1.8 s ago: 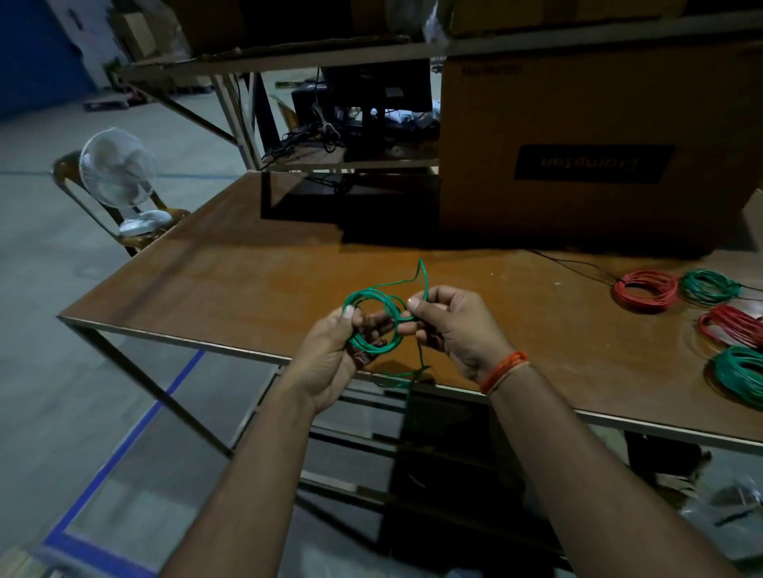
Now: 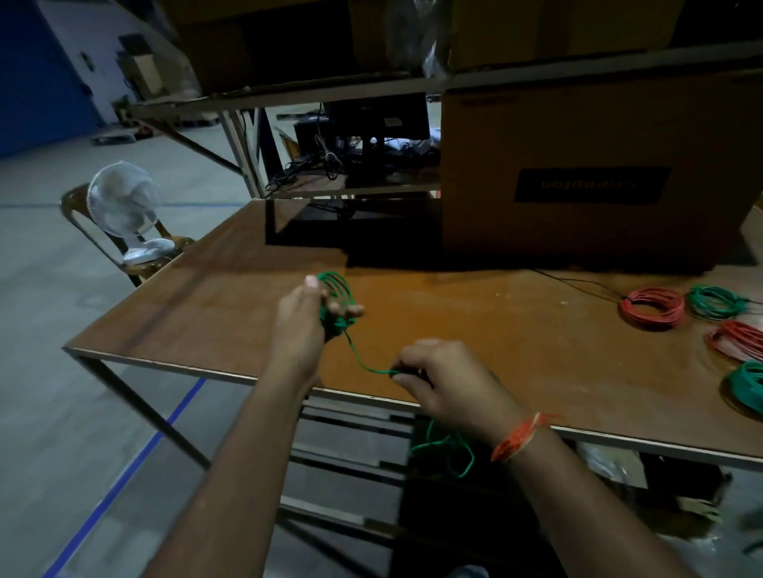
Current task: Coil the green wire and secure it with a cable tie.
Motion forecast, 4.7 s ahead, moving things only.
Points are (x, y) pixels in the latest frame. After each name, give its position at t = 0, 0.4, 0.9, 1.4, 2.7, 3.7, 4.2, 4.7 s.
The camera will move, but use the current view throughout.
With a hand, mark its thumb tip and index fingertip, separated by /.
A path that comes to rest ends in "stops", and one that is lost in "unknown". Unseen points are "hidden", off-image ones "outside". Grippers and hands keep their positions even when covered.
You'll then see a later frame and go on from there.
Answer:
green wire coil: (335, 303) (378, 364) (363, 354) (326, 323) (384, 348) (409, 388) (404, 389) (385, 384)
left hand: (310, 277)/(329, 299) (372, 315)/(368, 354) (346, 313)/(348, 339) (311, 298)/(300, 304) (361, 308)/(362, 336) (391, 340)/(394, 367) (389, 334)/(391, 372) (372, 332)/(376, 368)
right hand: (393, 374)/(394, 375) (385, 310)/(386, 312) (368, 325)/(377, 351) (362, 379)/(362, 366) (428, 339)/(416, 330) (450, 355)/(462, 354) (404, 370)/(407, 373) (387, 366)/(397, 388)

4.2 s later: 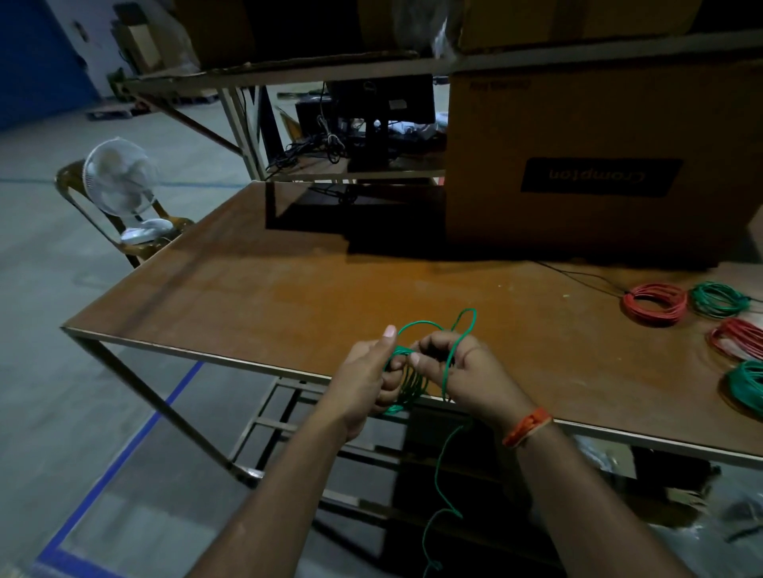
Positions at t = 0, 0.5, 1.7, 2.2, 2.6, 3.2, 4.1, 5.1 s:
green wire coil: (404, 379) (386, 374) (392, 324) (400, 313) (380, 313) (355, 318) (340, 295) (405, 344)
left hand: (391, 324)/(392, 362) (374, 321)/(377, 357) (399, 300)/(396, 298) (373, 278)/(378, 295) (352, 275)/(355, 293) (346, 300)/(358, 323) (312, 269)/(314, 278) (391, 303)/(398, 334)
right hand: (405, 360)/(408, 363) (387, 355)/(397, 378) (403, 299)/(416, 320) (408, 285)/(405, 312) (386, 327)/(388, 329) (376, 362)/(369, 364) (420, 313)/(412, 326) (418, 311)/(415, 337)

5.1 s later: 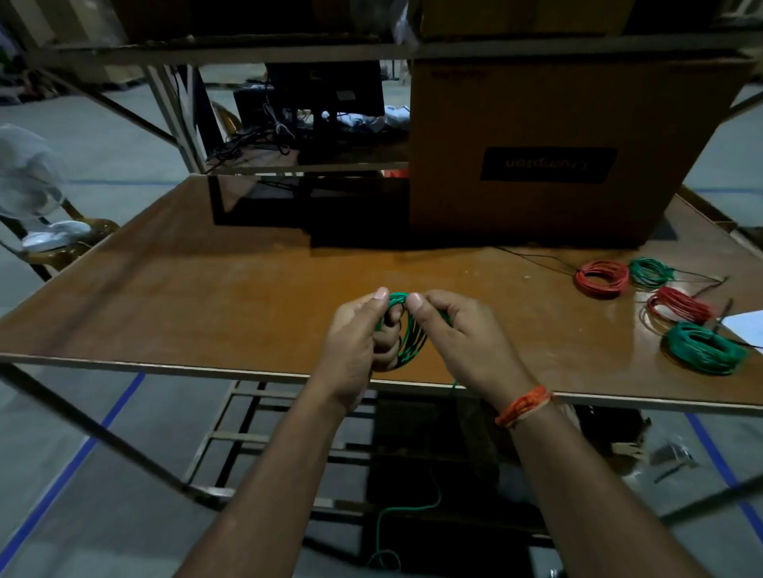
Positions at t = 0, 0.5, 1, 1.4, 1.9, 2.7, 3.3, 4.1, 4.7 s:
green wire coil: (402, 330) (479, 354) (375, 332) (426, 332) (420, 341) (401, 316) (331, 295) (455, 373) (350, 293)
left hand: (385, 289)/(394, 321) (446, 313)/(468, 339) (328, 316)/(356, 322) (398, 299)/(425, 330) (397, 295)/(415, 335) (374, 290)/(395, 305) (295, 275)/(315, 282) (450, 320)/(450, 357) (312, 265)/(329, 279)
right hand: (413, 295)/(409, 323) (485, 305)/(494, 353) (467, 383)/(468, 384) (455, 346)/(452, 351) (429, 304)/(427, 298) (414, 278)/(411, 319) (417, 358)/(420, 361) (455, 273)/(452, 321) (439, 352)/(436, 358)

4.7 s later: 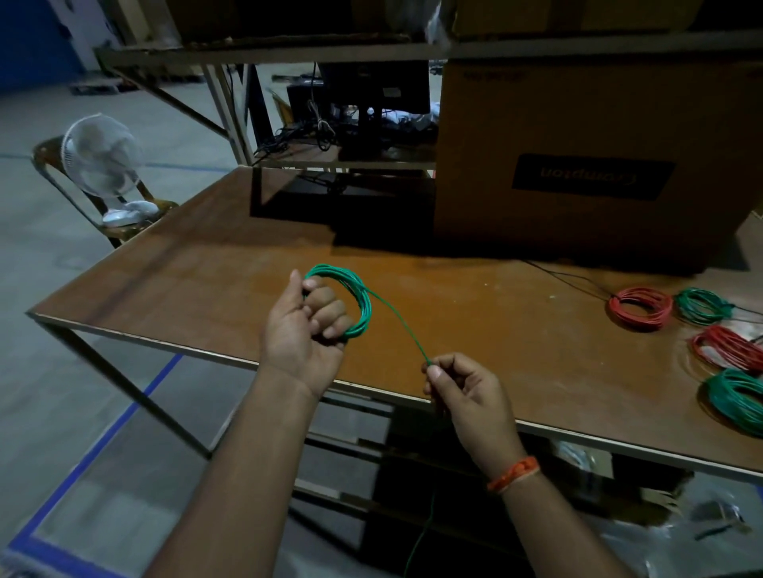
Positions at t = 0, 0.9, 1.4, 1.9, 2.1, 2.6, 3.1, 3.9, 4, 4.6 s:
green wire coil: (339, 301) (363, 288) (349, 286) (386, 314) (389, 326) (385, 336) (376, 347) (323, 319) (342, 331) (379, 354)
left hand: (302, 270)/(312, 287) (324, 247)/(346, 275) (308, 255)/(330, 272) (381, 289)/(386, 322) (382, 291)/(388, 317) (364, 289)/(376, 319) (361, 308)/(372, 339) (315, 293)/(327, 314) (334, 302)/(344, 331) (367, 310)/(369, 343)
right hand: (430, 370)/(424, 376) (440, 267)/(434, 285) (427, 346)/(422, 356) (409, 341)/(399, 344) (399, 318)/(403, 315) (405, 301)/(392, 310) (405, 314)/(392, 335) (355, 365)/(348, 362) (353, 349)/(349, 342) (391, 313)/(381, 321)

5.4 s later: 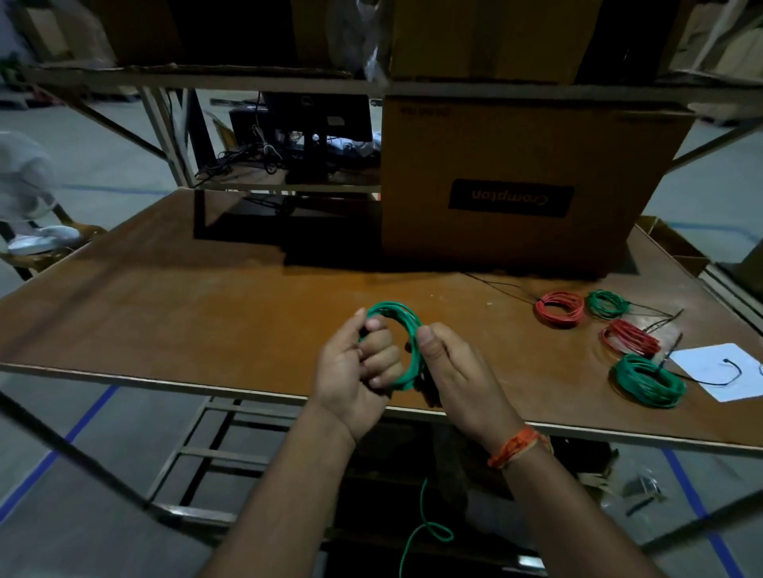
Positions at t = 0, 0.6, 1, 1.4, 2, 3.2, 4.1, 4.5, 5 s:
green wire coil: (391, 344) (403, 344) (470, 366) (489, 365) (450, 355) (351, 344) (339, 372) (320, 353) (323, 356)
left hand: (364, 310)/(373, 329) (366, 317)/(390, 330) (446, 332)/(465, 360) (474, 324)/(482, 356) (423, 318)/(441, 339) (341, 310)/(349, 335) (329, 330)/(340, 358) (296, 322)/(303, 333) (312, 328)/(326, 349)
right hand: (419, 331)/(417, 358) (458, 393)/(452, 396) (480, 367)/(483, 339) (502, 323)/(486, 339) (461, 327)/(458, 351) (360, 326)/(361, 321) (365, 329)/(360, 363) (346, 401)/(347, 398) (321, 388)/(311, 405)

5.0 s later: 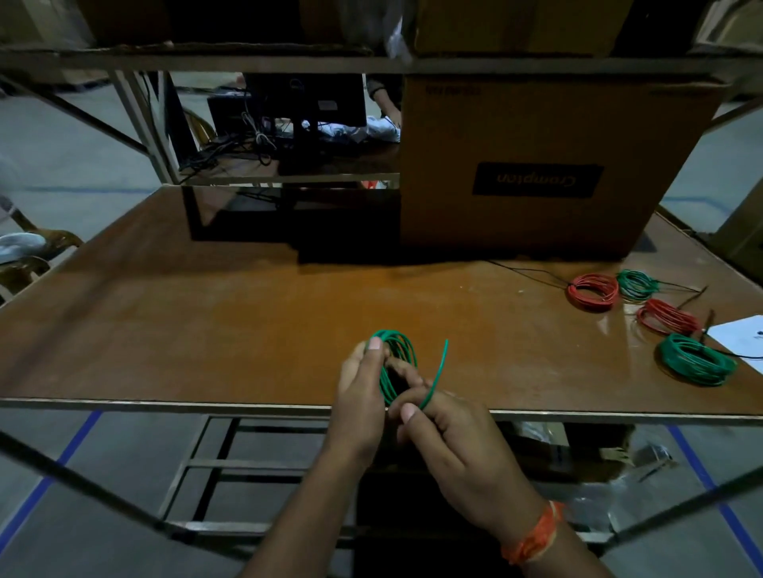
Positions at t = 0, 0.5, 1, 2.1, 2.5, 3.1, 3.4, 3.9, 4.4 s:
green wire coil: (395, 367) (402, 378) (453, 345) (494, 289) (473, 283) (584, 331) (642, 340) (666, 338) (657, 336)
black cable tie: (748, 356) (748, 356) (748, 356) (748, 356) (748, 356) (748, 356) (748, 356) (748, 356) (752, 337)
left hand: (374, 336)/(392, 358) (386, 346)/(399, 363) (436, 304)/(442, 332) (478, 267)/(480, 273) (469, 257)/(466, 264) (587, 306)/(583, 307) (641, 313)/(636, 314) (666, 311)/(662, 314) (657, 309)/(655, 313)
right hand: (405, 404)/(397, 425) (428, 347)/(430, 349) (464, 316)/(463, 315) (505, 271)/(504, 257) (479, 267)/(479, 253) (605, 315)/(601, 312) (743, 316)/(726, 320) (741, 357)/(725, 354) (757, 349)/(762, 336)

